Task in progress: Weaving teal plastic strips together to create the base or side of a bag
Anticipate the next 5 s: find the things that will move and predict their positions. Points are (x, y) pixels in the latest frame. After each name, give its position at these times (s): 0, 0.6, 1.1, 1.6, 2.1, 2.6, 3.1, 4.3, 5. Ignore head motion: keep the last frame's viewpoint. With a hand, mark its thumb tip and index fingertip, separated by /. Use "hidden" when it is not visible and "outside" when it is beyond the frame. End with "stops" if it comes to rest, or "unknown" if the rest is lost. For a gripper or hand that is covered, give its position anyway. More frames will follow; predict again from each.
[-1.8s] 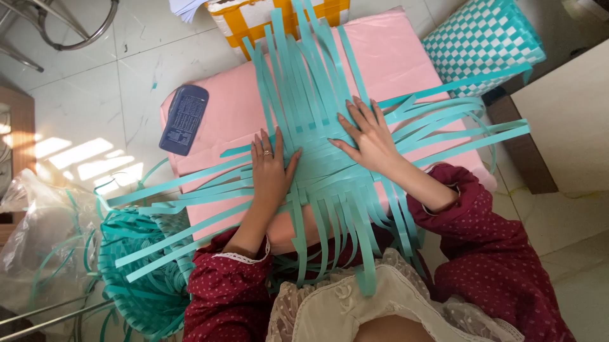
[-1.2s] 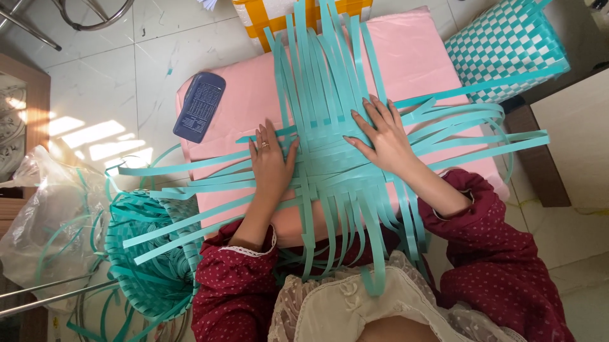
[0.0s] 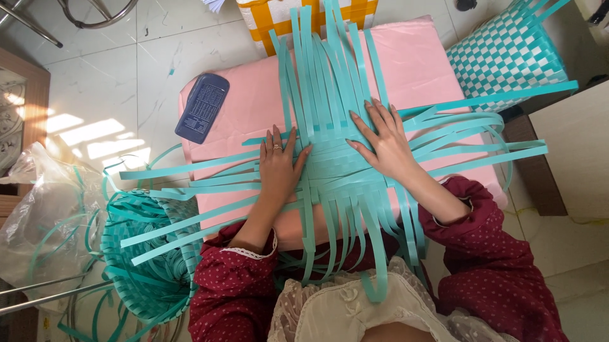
left hand: (311, 148)/(295, 128) (292, 141)/(273, 126) (290, 144)/(271, 131) (321, 145)/(305, 114) (316, 151)/(296, 123) (315, 144)/(290, 115) (305, 148)/(292, 120) (272, 134)/(270, 113) (286, 158)/(280, 139)
right hand: (349, 141)/(350, 113) (350, 140)/(355, 117) (352, 139)/(355, 118) (351, 138)/(351, 115) (350, 137)/(353, 115) (350, 141)/(353, 119) (342, 131)/(343, 111) (361, 117)/(359, 104) (362, 127)/(358, 112)

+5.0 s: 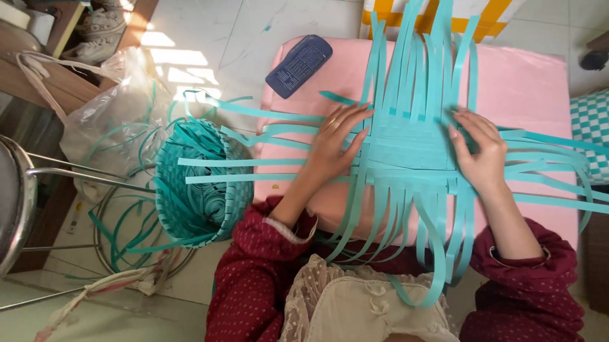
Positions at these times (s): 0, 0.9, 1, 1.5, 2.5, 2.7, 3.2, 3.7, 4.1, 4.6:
long dark teal plastic strip: (119, 226) (119, 226) (108, 213) (127, 197) (505, 189) (537, 199) (530, 187) (562, 140) (559, 127) (519, 120)
left hand: (366, 133)/(371, 111) (155, 204)/(114, 207) (154, 222)/(109, 239) (75, 220)/(54, 211) (420, 194)/(398, 190) (354, 182)/(345, 184) (284, 168)/(284, 164) (311, 121)/(310, 119) (425, 78)/(424, 79) (376, 84)/(365, 70)
right hand: (451, 132)/(454, 116) (461, 135)/(460, 123) (464, 133)/(463, 121) (466, 133)/(467, 122) (459, 196)/(465, 190) (533, 204)/(540, 209) outside unknown

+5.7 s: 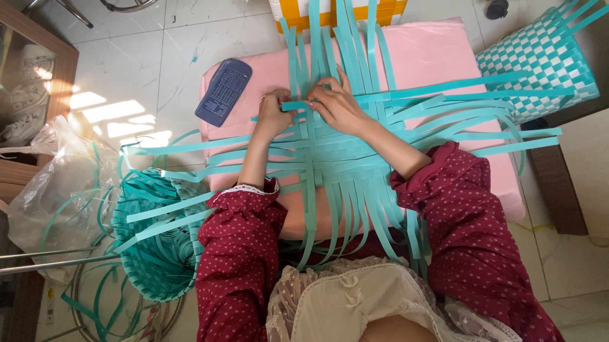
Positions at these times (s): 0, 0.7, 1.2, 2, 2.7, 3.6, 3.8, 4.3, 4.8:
long dark teal plastic strip: (419, 91) (421, 92) (425, 98) (415, 94) (404, 89) (391, 92) (391, 91) (386, 66) (383, 68)
left hand: (297, 117)/(292, 96) (305, 104)/(301, 91) (308, 103)/(306, 90) (299, 104)/(302, 86) (287, 106)/(286, 87) (303, 99)/(305, 82) (314, 105)/(314, 94) (316, 107)/(319, 91) (314, 100)/(311, 99)
right hand: (309, 102)/(311, 103) (316, 96)/(314, 101) (324, 84)/(326, 90) (314, 95)/(320, 105) (311, 99)/(321, 99) (315, 101)/(323, 104) (325, 94)/(324, 93) (348, 98)/(338, 89) (325, 102)/(323, 93)

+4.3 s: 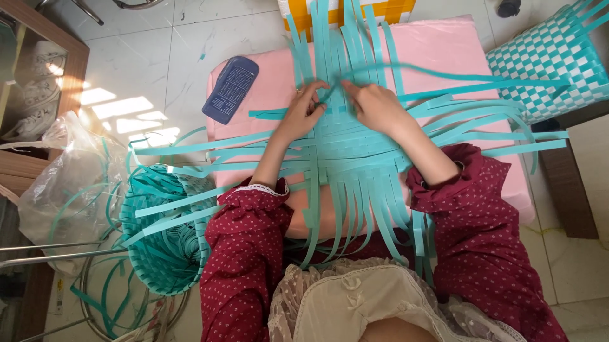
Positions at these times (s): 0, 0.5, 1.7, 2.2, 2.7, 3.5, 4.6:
long dark teal plastic strip: (395, 66) (392, 68) (392, 69) (392, 65) (393, 67) (396, 34) (395, 66)
left hand: (323, 106)/(327, 89) (321, 98)/(318, 97) (319, 98)/(316, 101) (316, 99)/(312, 102) (314, 99)/(310, 102) (310, 98)/(305, 101) (307, 90)/(307, 99)
right hand: (356, 97)/(345, 88) (332, 101)/(330, 91) (324, 101)/(326, 96) (319, 101)/(328, 85) (319, 102)/(330, 83) (312, 77)/(312, 76) (347, 90)/(331, 85)

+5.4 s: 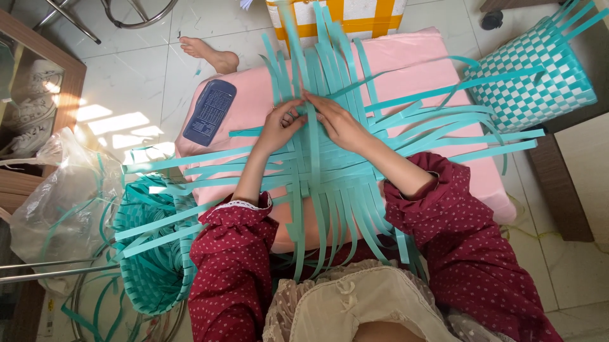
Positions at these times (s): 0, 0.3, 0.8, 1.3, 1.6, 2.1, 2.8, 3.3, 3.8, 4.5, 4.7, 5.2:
long dark teal plastic strip: (383, 73) (382, 75) (368, 45) (357, 47) (362, 47) (358, 47) (358, 45) (380, 104) (383, 99) (385, 85) (374, 74) (358, 53)
left hand: (302, 120)/(303, 105) (301, 111)/(298, 103) (310, 118)/(312, 100) (311, 119)/(304, 101) (311, 118)/(303, 101) (310, 119)/(304, 102) (311, 121)/(304, 102) (311, 120)/(306, 106) (310, 121)/(310, 95) (316, 121)/(325, 107) (316, 122)/(323, 105) (316, 124)/(318, 108)
right hand: (319, 112)/(305, 96) (337, 104)/(338, 85) (325, 102)/(320, 92) (318, 113)/(319, 100) (319, 113)/(320, 98) (318, 114)/(319, 95) (307, 81)/(318, 78) (328, 120)/(315, 109) (326, 112)/(328, 106) (345, 102)/(333, 88) (348, 83)/(354, 80) (329, 110)/(328, 100)

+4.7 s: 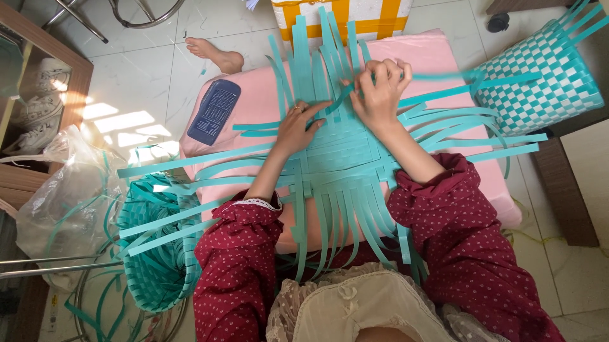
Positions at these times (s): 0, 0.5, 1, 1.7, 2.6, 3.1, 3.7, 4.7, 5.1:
long dark teal plastic strip: (381, 73) (364, 52) (373, 52) (382, 57) (374, 50) (369, 63) (394, 77) stops
left hand: (321, 121)/(328, 103) (321, 122)/(323, 106) (320, 123)/(322, 105) (323, 121)/(322, 104) (323, 121)/(322, 103) (321, 120)/(320, 99) (272, 116)/(264, 116) (247, 123)/(247, 122) (251, 126)/(252, 126)
right hand: (355, 82)/(361, 78) (334, 108)/(334, 99) (334, 106)/(341, 88) (343, 119)/(345, 113) (336, 101)/(329, 95) (348, 101)/(350, 94) (346, 105)/(358, 104) stops

